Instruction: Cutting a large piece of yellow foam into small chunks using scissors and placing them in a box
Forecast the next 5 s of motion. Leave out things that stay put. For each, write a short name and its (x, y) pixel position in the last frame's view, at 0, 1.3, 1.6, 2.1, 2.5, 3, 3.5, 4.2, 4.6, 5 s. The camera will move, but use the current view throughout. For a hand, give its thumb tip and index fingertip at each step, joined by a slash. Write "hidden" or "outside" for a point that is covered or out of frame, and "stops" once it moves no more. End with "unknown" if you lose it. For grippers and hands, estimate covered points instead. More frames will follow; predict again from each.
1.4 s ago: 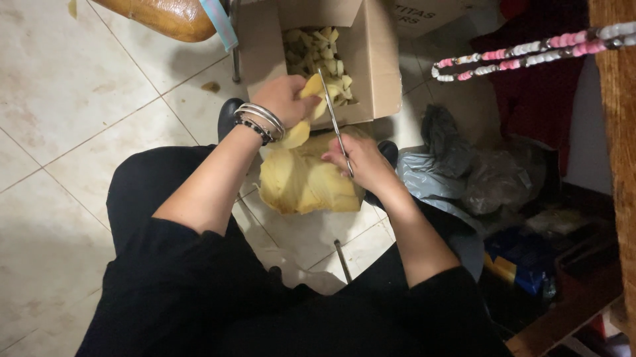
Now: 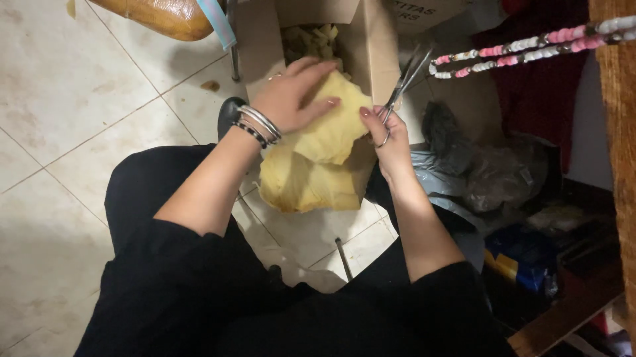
metal scissors: (396, 94) (335, 120) (336, 117) (344, 128) (335, 121) (336, 119) (344, 124) (342, 118) (396, 97) (399, 94)
thin yellow foam piece: (330, 119) (311, 93) (304, 91) (314, 98) (303, 91) (297, 86) (317, 100) (303, 86) (338, 96) (335, 89)
left hand: (337, 98)/(337, 60) (305, 119)/(292, 92) (296, 111)/(279, 81) (295, 91)/(310, 75) (279, 87)/(290, 57) (273, 63)/(278, 56) (290, 109)/(316, 68) (287, 78)/(289, 57) (327, 111)/(340, 80) (314, 101)/(325, 63)
right hand: (363, 111)/(365, 119) (315, 150)/(334, 151) (324, 149)/(333, 154) (329, 162)/(345, 150) (322, 158)/(341, 155) (328, 150)/(335, 158) (328, 155)/(336, 152) (331, 145)/(335, 153) (384, 113)/(363, 115) (352, 124)/(366, 94)

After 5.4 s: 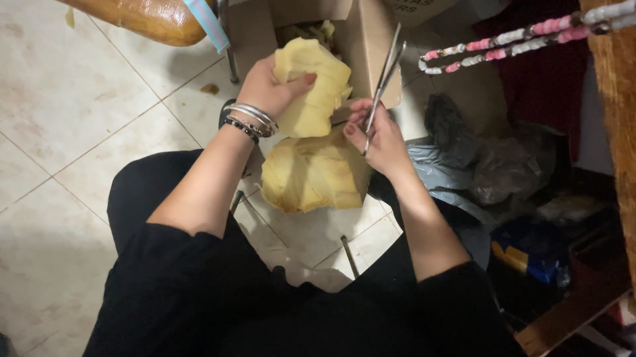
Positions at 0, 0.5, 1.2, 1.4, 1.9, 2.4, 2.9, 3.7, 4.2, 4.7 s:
metal scissors: (380, 91) (337, 118) (342, 120) (352, 122) (338, 114) (341, 116) (335, 116) (360, 106) (395, 92) (379, 95)
thin yellow foam piece: (310, 86) (304, 99) (295, 90) (302, 85) (304, 95) (313, 97) (308, 94) (309, 83) (340, 83) (333, 109)
left hand: (315, 78)/(305, 73) (311, 90)/(306, 87) (300, 82)/(290, 69) (308, 73)/(302, 64) (313, 86)/(310, 75) (336, 129)/(313, 39) (314, 122)/(313, 58) (326, 94)/(288, 41) (342, 127)/(327, 33) (317, 134)/(317, 90)
right hand: (346, 128)/(354, 109) (322, 152)/(338, 151) (337, 147)/(332, 147) (350, 143)/(338, 147) (326, 143)/(329, 144) (329, 143)/(332, 147) (328, 143)/(329, 147) (347, 130)/(336, 118) (365, 105)/(373, 115) (348, 122)/(352, 118)

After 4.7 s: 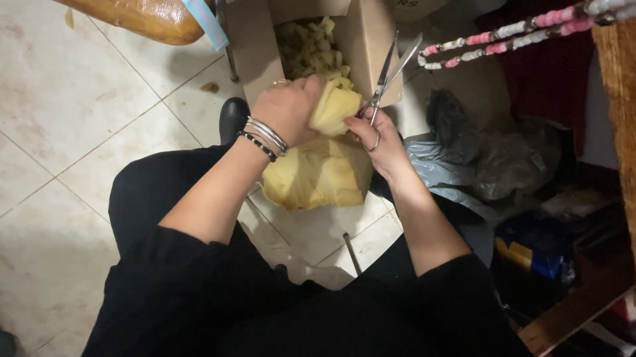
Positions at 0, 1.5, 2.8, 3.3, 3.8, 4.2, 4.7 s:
metal scissors: (379, 92) (334, 123) (328, 126) (327, 115) (329, 126) (324, 116) (334, 114)
thin yellow foam piece: (332, 107) (306, 96) (308, 102) (303, 91) (311, 96) (298, 81) (295, 79)
left hand: (316, 133)/(316, 89) (301, 107)/(304, 85) (314, 128)/(309, 104) (309, 114)/(294, 94) (329, 123)/(316, 109) (308, 106)/(287, 86) (298, 103)/(278, 81)
right hand: (348, 120)/(352, 116) (319, 168)/(335, 147) (306, 167)/(330, 149) (315, 148)/(324, 152) (310, 161)/(326, 148) (312, 152)/(323, 155) (319, 154)/(330, 151)

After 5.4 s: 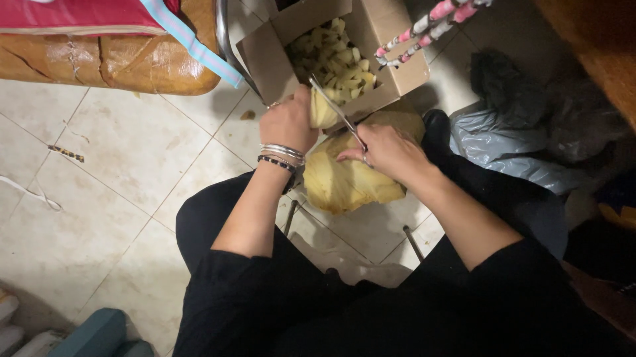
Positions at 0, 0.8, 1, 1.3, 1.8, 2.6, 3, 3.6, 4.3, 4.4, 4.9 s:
metal scissors: (343, 117) (341, 123) (338, 124) (342, 121) (348, 128) (349, 117) (349, 129) (353, 116) (340, 123) (338, 122) (355, 118)
thin yellow foam piece: (322, 109) (319, 106) (315, 107) (311, 106) (323, 109) (309, 96) (324, 109) (307, 94) (319, 103) (319, 103) (310, 98)
left hand: (309, 128)/(303, 102) (306, 124)/(305, 96) (305, 127)/(301, 100) (298, 123)/(295, 91) (317, 125)/(318, 89) (309, 113)/(301, 83) (339, 137)/(321, 98) (332, 125)/(295, 87) (330, 124)/(315, 92) (328, 121)/(312, 91) (327, 119)/(297, 81)
right hand: (338, 158)/(363, 150) (335, 162)/(359, 150) (335, 163)/(354, 154) (336, 157)/(350, 159) (340, 171)/(354, 148) (341, 154)/(356, 153) (345, 171)/(356, 156) (349, 159)/(357, 151) (333, 164)/(355, 152) (334, 163)/(354, 154) (344, 156)/(358, 143)

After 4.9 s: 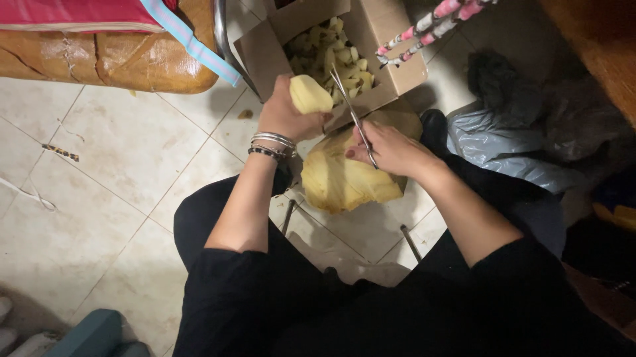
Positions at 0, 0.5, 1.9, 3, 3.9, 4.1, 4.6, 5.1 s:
metal scissors: (355, 117) (341, 126) (341, 121) (360, 117) (348, 123) (349, 115) (345, 125) (365, 110)
thin yellow foam piece: (309, 96) (320, 100) (324, 117) (315, 109) (315, 121) (317, 124) (320, 134) (319, 125)
left hand: (326, 117)/(297, 80) (342, 132)/(311, 86) (340, 115)/(321, 90) (325, 88)/(311, 70) (318, 102)/(318, 93) (320, 103)/(322, 96) (330, 109)/(320, 103) (328, 95)/(304, 77)
right hand: (343, 155)/(358, 142) (332, 165)/(349, 154) (337, 162)/(358, 151) (353, 157)/(364, 149) (344, 161)/(354, 151) (339, 148)/(349, 151) (340, 161)/(346, 151) (358, 134)/(359, 139)

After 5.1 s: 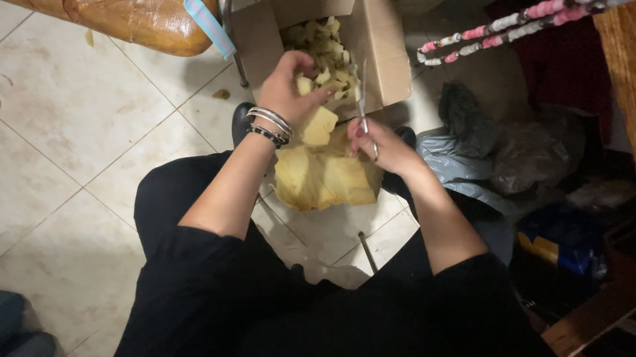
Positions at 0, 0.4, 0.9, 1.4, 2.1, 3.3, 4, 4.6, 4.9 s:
metal scissors: (363, 111) (377, 94) (387, 83) (345, 120) (339, 112) (351, 112) (341, 109) (350, 116) (344, 120)
thin yellow foam piece: (316, 117) (330, 111) (348, 104) (318, 90) (313, 88) (310, 79) (309, 90) (304, 92) (317, 113)
left hand: (332, 88)/(311, 65) (345, 81)/(309, 68) (348, 133)/(346, 69) (319, 119)/(311, 64) (315, 117)/(299, 64) (320, 105)/(292, 47) (311, 97)/(304, 54) (314, 80)/(301, 56) (331, 104)/(323, 82)
right hand: (353, 133)/(351, 140) (341, 133)/(342, 111) (345, 126)/(350, 107) (337, 156)/(341, 146) (340, 149)/(344, 153) (339, 146)/(343, 141) (332, 140)/(341, 148) (340, 146)/(343, 148) (332, 155)/(341, 145)

